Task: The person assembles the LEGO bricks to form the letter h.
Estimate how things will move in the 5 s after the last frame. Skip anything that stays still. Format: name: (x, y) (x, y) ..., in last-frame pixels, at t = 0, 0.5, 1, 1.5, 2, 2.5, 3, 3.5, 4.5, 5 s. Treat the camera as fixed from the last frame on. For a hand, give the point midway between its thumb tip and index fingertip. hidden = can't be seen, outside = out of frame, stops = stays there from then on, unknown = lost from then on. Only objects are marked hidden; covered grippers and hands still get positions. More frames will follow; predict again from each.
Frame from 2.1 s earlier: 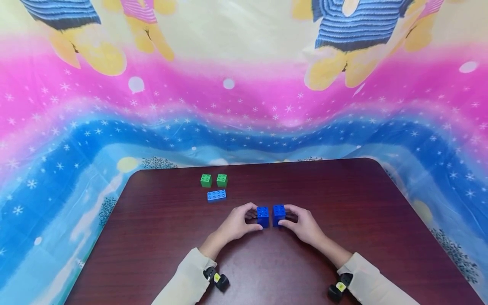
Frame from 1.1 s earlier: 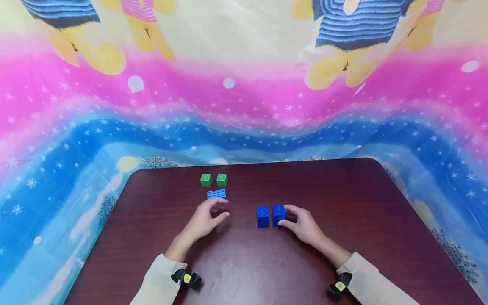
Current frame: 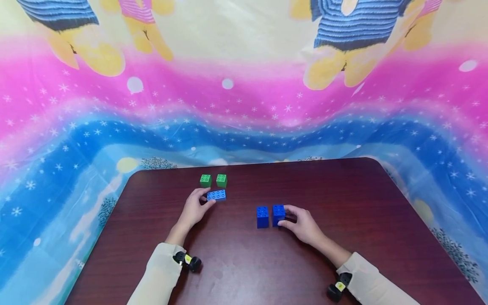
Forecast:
light blue 2x4 brick: (217, 195) (218, 195) (216, 197) (216, 200) (226, 197) (238, 198) (250, 199) (261, 203) (269, 208) (270, 208)
left hand: (214, 195) (215, 197) (212, 199) (212, 200) (223, 199) (235, 199) (247, 200) (258, 204) (266, 208) (268, 210)

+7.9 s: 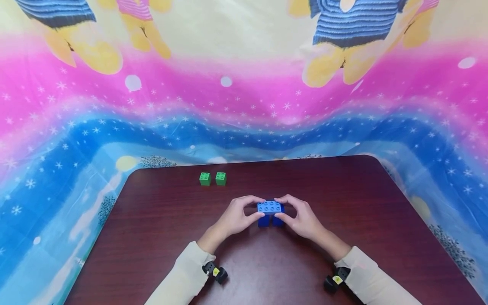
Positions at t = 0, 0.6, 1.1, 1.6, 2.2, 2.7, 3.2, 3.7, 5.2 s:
left hand: (268, 209) (268, 208) (269, 208) (269, 208) (269, 208) (269, 209) (268, 210) (268, 209) (222, 199)

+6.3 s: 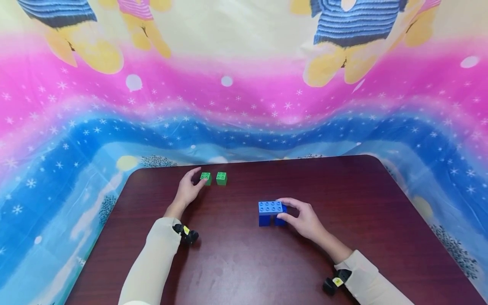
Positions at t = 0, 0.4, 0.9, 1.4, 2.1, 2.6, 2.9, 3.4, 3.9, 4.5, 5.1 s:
green 2x2 brick: (206, 178) (206, 178) (207, 178) (205, 180) (202, 182) (203, 185) (207, 186) (216, 187) (228, 188) (247, 192) (262, 198)
left hand: (205, 173) (205, 174) (208, 176) (207, 179) (203, 180) (205, 183) (209, 185) (218, 185) (230, 188) (250, 193) (265, 200)

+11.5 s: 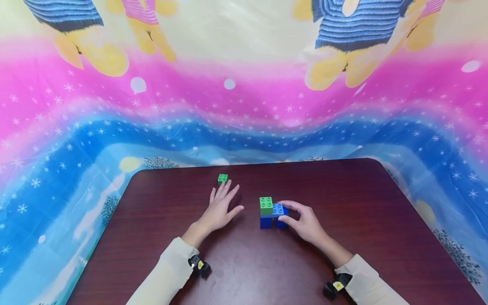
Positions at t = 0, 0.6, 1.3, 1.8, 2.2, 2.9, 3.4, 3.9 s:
green 2x2 brick: (223, 179) (223, 179) (223, 181) (226, 182) (226, 185) (224, 186) (226, 186) (230, 186)
left hand: (243, 197) (235, 183) (230, 177) (229, 181) (230, 183) (228, 184) (230, 184) (234, 185)

